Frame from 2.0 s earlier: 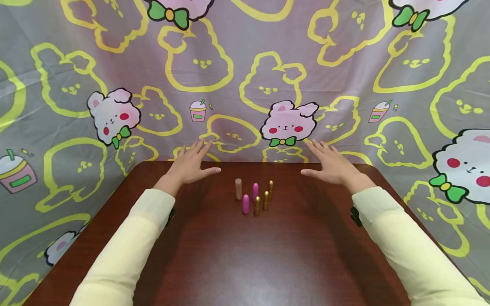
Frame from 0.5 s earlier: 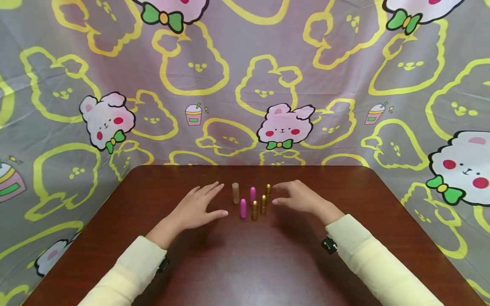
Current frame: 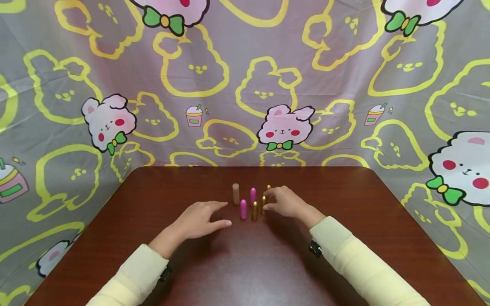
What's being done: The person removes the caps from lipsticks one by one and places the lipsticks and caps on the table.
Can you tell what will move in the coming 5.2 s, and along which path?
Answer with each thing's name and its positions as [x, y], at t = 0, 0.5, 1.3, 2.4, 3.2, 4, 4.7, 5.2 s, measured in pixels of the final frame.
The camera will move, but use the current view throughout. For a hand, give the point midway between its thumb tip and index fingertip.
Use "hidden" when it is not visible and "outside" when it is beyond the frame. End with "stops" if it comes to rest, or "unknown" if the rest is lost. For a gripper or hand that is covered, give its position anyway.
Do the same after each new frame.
gold lipstick tube: [263, 210] [263, 211] [267, 204] [256, 181] [250, 179] stops
gold lipstick cap: [263, 201] [263, 201] [273, 194] [269, 177] [265, 178] stops
left hand: [229, 214] [234, 223] [240, 218] [249, 185] [251, 181] stops
right hand: [264, 203] [261, 204] [272, 198] [267, 178] [263, 178] stops

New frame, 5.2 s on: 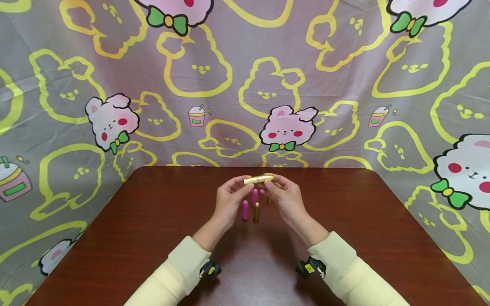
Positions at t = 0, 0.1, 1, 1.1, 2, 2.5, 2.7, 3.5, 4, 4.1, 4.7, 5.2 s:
gold lipstick tube: [251, 180] [251, 180] [241, 176] [240, 176] [229, 178] [222, 178] [218, 177] [203, 174] [192, 175] [189, 174] [171, 175] [163, 180]
gold lipstick cap: [266, 178] [267, 177] [283, 172] [283, 172] [302, 169] [315, 169] [322, 167] [338, 172] [345, 178] [346, 179] [354, 185] [357, 190]
left hand: [252, 182] [252, 181] [238, 178] [237, 178] [226, 180] [221, 178] [219, 176] [202, 175] [193, 176] [190, 176] [173, 178] [164, 182]
right hand: [264, 179] [264, 179] [281, 173] [281, 173] [300, 168] [312, 168] [319, 167] [337, 173] [345, 181] [346, 182] [353, 189] [356, 196]

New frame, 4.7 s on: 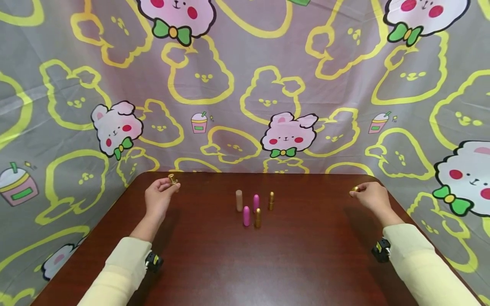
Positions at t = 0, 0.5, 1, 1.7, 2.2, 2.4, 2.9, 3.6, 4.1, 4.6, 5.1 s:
gold lipstick tube: [173, 180] [165, 185] [161, 190] [159, 195] [159, 197] stops
gold lipstick cap: [354, 190] [357, 196] [358, 201] [358, 205] stops
left hand: [175, 183] [166, 187] [161, 193] [158, 197] [159, 201] stops
right hand: [354, 195] [358, 202] [359, 207] [359, 212] [359, 213] [359, 213] [359, 213] [339, 195] [298, 191] [279, 196] [273, 198]

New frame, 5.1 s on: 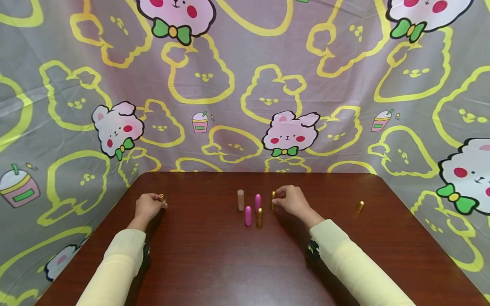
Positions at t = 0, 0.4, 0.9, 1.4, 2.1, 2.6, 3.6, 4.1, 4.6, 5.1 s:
gold lipstick tube: [273, 205] [272, 205] [273, 205] [276, 203] [281, 189] [283, 179] [279, 167] [277, 163] [271, 162] [266, 164]
gold lipstick cap: [273, 196] [273, 195] [274, 196] [279, 192] [288, 179] [292, 173] [292, 164] [292, 162] [285, 162] [281, 164]
left hand: [162, 205] [163, 204] [162, 205] [162, 204] [162, 203] [161, 192] [189, 174] [212, 171] [233, 171] [250, 171]
right hand: [274, 198] [273, 198] [274, 198] [279, 195] [288, 183] [292, 174] [292, 166] [291, 164] [285, 164] [280, 165]

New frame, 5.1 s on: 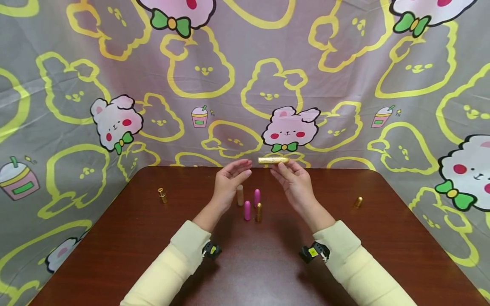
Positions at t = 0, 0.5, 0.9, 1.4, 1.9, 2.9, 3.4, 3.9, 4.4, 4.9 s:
gold lipstick cap: [358, 201] [358, 201] [358, 201] [358, 201] [358, 201] [358, 201] [327, 162] [342, 165] [341, 177] [338, 185]
gold lipstick tube: [266, 160] [260, 164] [257, 166] [256, 168] [252, 166] [237, 167] [227, 167] [218, 170] [214, 171] [204, 173]
gold lipstick cap: [280, 160] [274, 162] [271, 164] [271, 166] [281, 162] [308, 162] [327, 162] [342, 165] [341, 177] [338, 185]
left hand: [249, 166] [255, 166] [257, 167] [256, 169] [250, 168] [234, 168] [223, 169] [215, 173] [209, 175] [202, 174]
right hand: [280, 161] [273, 165] [271, 167] [270, 168] [279, 164] [306, 163] [325, 163] [341, 166] [343, 178] [338, 188]

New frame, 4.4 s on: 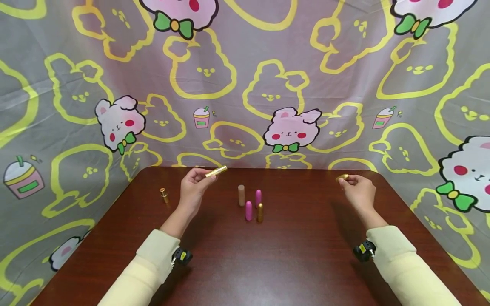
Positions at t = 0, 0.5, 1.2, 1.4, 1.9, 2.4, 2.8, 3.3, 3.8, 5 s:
gold lipstick cap: [342, 178] [339, 186] [336, 193] [336, 193] [337, 194] [337, 194] [338, 195] [338, 195] [338, 195] hidden
gold lipstick tube: [216, 172] [206, 173] [187, 179] [181, 180] [162, 181] [150, 183] [147, 185] [146, 189] [149, 196] [153, 199]
gold lipstick cap: [342, 178] [339, 186] [336, 193] [336, 193] [337, 194] [337, 194] [338, 195] [338, 195] [338, 195] hidden
left hand: [211, 175] [204, 174] [186, 183] [181, 183] [162, 182] [150, 184] [147, 186] [145, 190] [148, 199] [152, 204]
right hand: [344, 179] [340, 189] [336, 199] [336, 200] [336, 200] [338, 201] [340, 201] [340, 201] [341, 201] [337, 199]

